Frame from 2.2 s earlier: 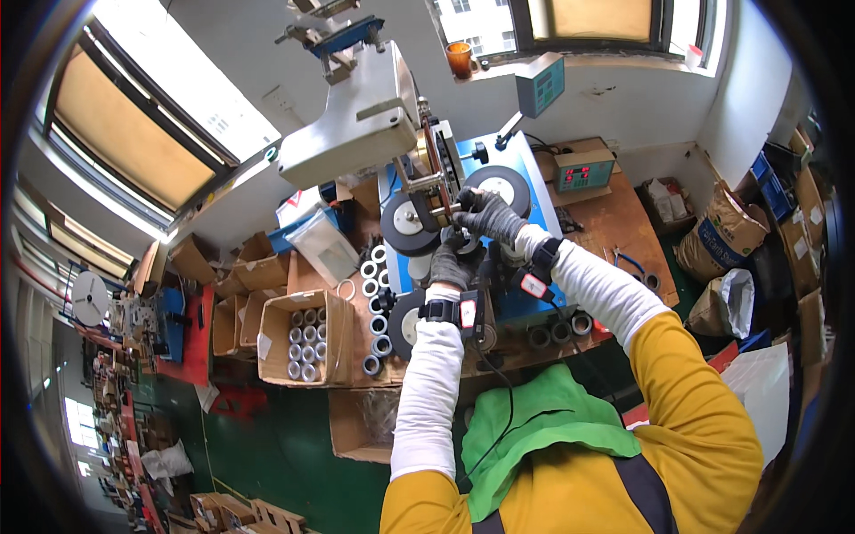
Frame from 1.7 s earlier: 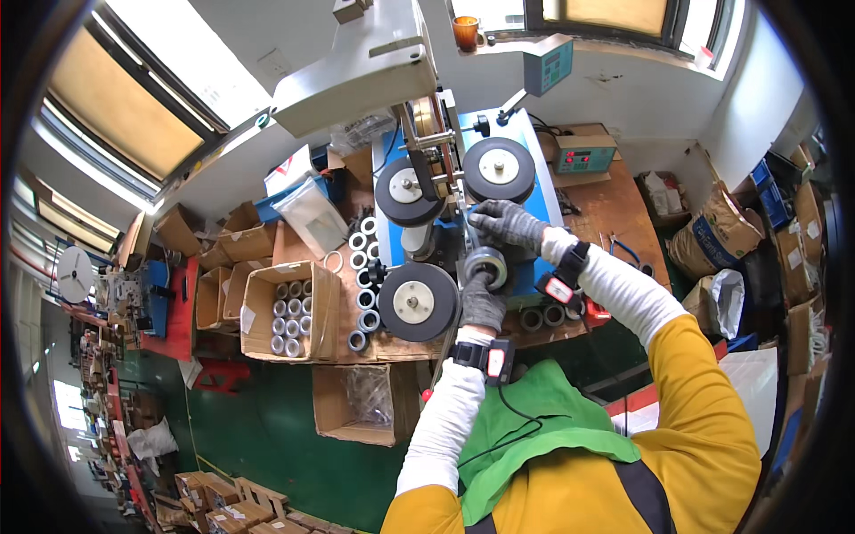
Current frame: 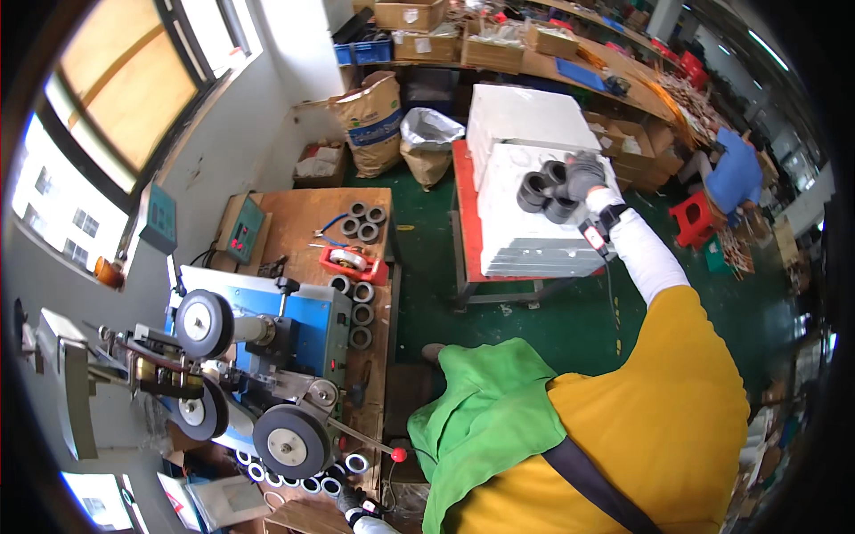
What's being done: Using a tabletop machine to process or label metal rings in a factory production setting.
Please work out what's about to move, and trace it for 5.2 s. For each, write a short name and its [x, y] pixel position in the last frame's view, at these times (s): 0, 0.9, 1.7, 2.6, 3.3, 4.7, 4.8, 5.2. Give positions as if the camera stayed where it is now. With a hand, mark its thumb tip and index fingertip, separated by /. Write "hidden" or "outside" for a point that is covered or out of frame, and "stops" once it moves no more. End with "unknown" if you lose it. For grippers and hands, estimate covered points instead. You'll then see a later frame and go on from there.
dark gray metal ring: [572, 171] [286, 376] [221, 371] [223, 370] [217, 381] [219, 369] stops
black roller on swing arm with red-knobbed lever: [289, 445] [289, 445] [289, 445] [289, 445] [276, 396] [263, 385] stops
left hand: [342, 475]/[348, 475] [398, 530]/[401, 528] [243, 429]/[240, 413] [264, 470]/[268, 457] [320, 455]/[329, 457] [291, 476]/[284, 472] [293, 486]/[287, 481] [308, 501]/[302, 498]
right hand: [554, 194]/[571, 158] [314, 374]/[272, 364] [248, 374]/[211, 354] [238, 337]/[223, 352] [236, 341]/[221, 357] [108, 299]/[102, 288] [74, 321]/[71, 307] [114, 336]/[115, 336]

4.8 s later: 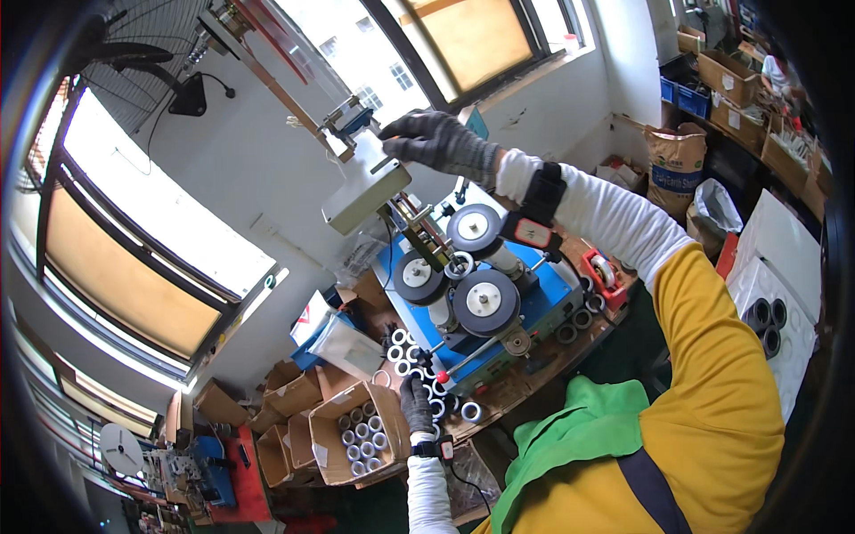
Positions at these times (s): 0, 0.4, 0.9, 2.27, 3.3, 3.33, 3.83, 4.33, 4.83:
left hand: [416, 380]/[413, 374] [411, 397]/[409, 393] [457, 317]/[456, 309] [463, 292]/[461, 288] [461, 285]/[454, 278] [461, 287]/[452, 280] [577, 336]/[577, 333] [566, 368]/[570, 362] [545, 418]/[549, 415]
right hand: [392, 150]/[389, 141] [418, 182]/[416, 183] [464, 282]/[463, 278] [515, 284]/[510, 282] [443, 255]/[441, 253] [444, 254]/[440, 250] [457, 247]/[450, 240] [460, 242]/[455, 236] [452, 254]/[446, 248]

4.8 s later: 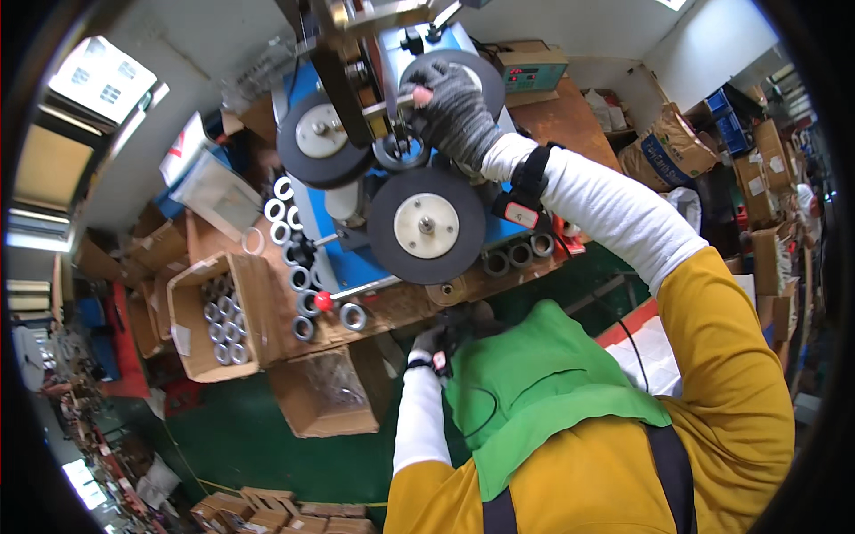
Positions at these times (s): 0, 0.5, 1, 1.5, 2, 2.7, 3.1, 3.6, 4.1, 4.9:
silver film-wrapped ring: [353, 316] [353, 316] [353, 316] [353, 316] [353, 316] [353, 316] [353, 316] [353, 316] [363, 302] [354, 451]
small metal snips: hidden hidden hidden hidden hidden hidden hidden [494, 341] [496, 355] [396, 432]
left hand: [439, 328]/[444, 325] [306, 415]/[310, 416] [326, 409]/[331, 410] [331, 393]/[335, 395] [341, 397]/[346, 398] [327, 384]/[335, 385] [386, 366]/[388, 347] [375, 334]/[370, 320] [379, 309]/[380, 297] [361, 431]/[341, 411]
right hand: [412, 108]/[406, 95] [422, 113]/[415, 95] [415, 109]/[415, 98] [411, 117]/[406, 93] [411, 110]/[412, 95] [422, 104]/[417, 88] [477, 346]/[461, 326] [492, 359]/[485, 357] [494, 368]/[492, 368] [423, 444]/[419, 446]

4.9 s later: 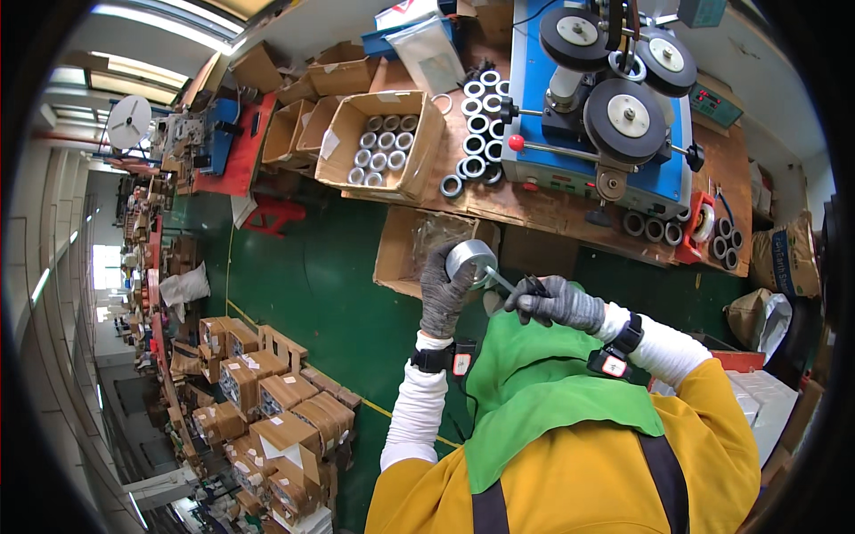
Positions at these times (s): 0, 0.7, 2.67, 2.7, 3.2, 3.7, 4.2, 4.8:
silver film-wrapped ring: [470, 263] [336, 276] [343, 276] [344, 276] [357, 284] [383, 297] [508, 251] [550, 240]
small metal snips: [504, 282] [338, 241] [370, 274] [369, 275] [449, 250] hidden hidden hidden
left hand: [474, 264]/[460, 246] [354, 272]/[351, 251] [356, 276]/[357, 271] [357, 277]/[358, 271] [362, 284]/[367, 277] [374, 296]/[379, 297] [489, 261]/[493, 252] [530, 243]/[525, 235]
right hand: [523, 303]/[512, 311] [343, 258]/[339, 249] [369, 267]/[374, 286] [368, 268]/[372, 286] [451, 246]/[451, 253] [567, 224]/[565, 225] [667, 270]/[671, 267] [679, 245]/[687, 244]

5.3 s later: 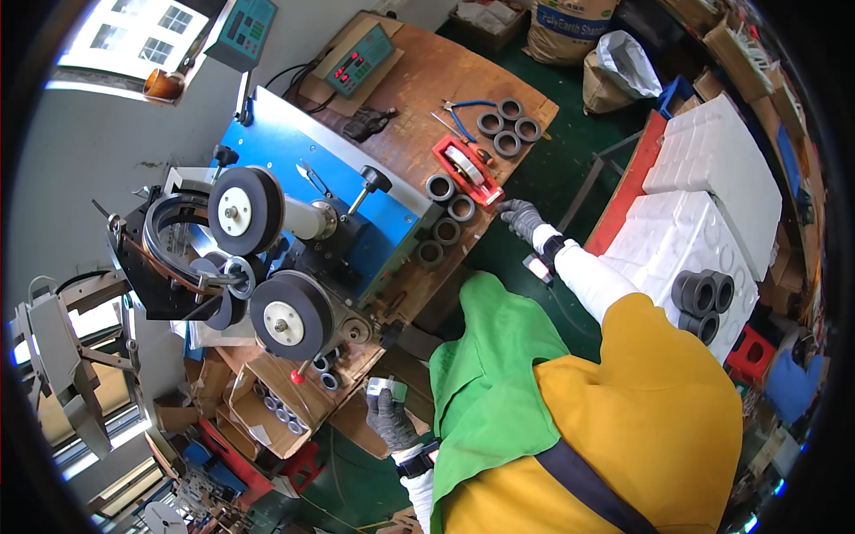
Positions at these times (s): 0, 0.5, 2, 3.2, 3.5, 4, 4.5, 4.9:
silver film-wrapped ring: [386, 391] [390, 394] [400, 398] [402, 337] [394, 354] [389, 389] [397, 380] [400, 374]
left hand: [393, 392]/[385, 387] [393, 395]/[388, 387] [403, 413]/[400, 392] [416, 397]/[398, 389] [414, 369]/[391, 354] [398, 397]/[385, 385] [407, 391]/[392, 378] [409, 382]/[398, 374]
right hand: [502, 211]/[499, 209] [490, 198]/[502, 212] [415, 392]/[396, 364] [399, 336]/[400, 319] [398, 354]/[391, 339] [491, 187]/[496, 167] [493, 188]/[500, 171] [495, 194]/[509, 179]

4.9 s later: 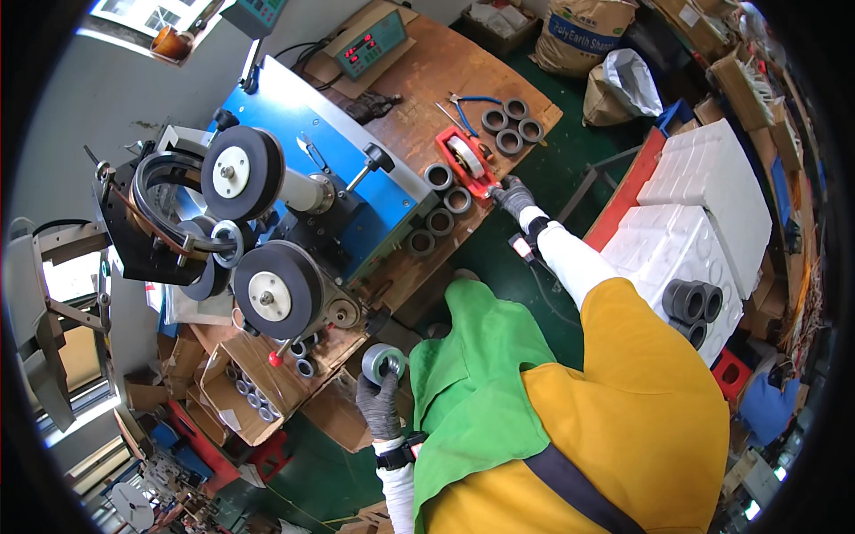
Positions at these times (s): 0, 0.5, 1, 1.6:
silver film-wrapped ring: [383, 363] [388, 363] [405, 345] [419, 357]
left hand: [392, 372]/[381, 363] [396, 371]/[386, 364] [411, 359]/[396, 346] [429, 375]/[412, 357]
right hand: [492, 191]/[507, 178] [500, 197]/[506, 175] [452, 301]/[431, 276] [443, 326]/[423, 296]

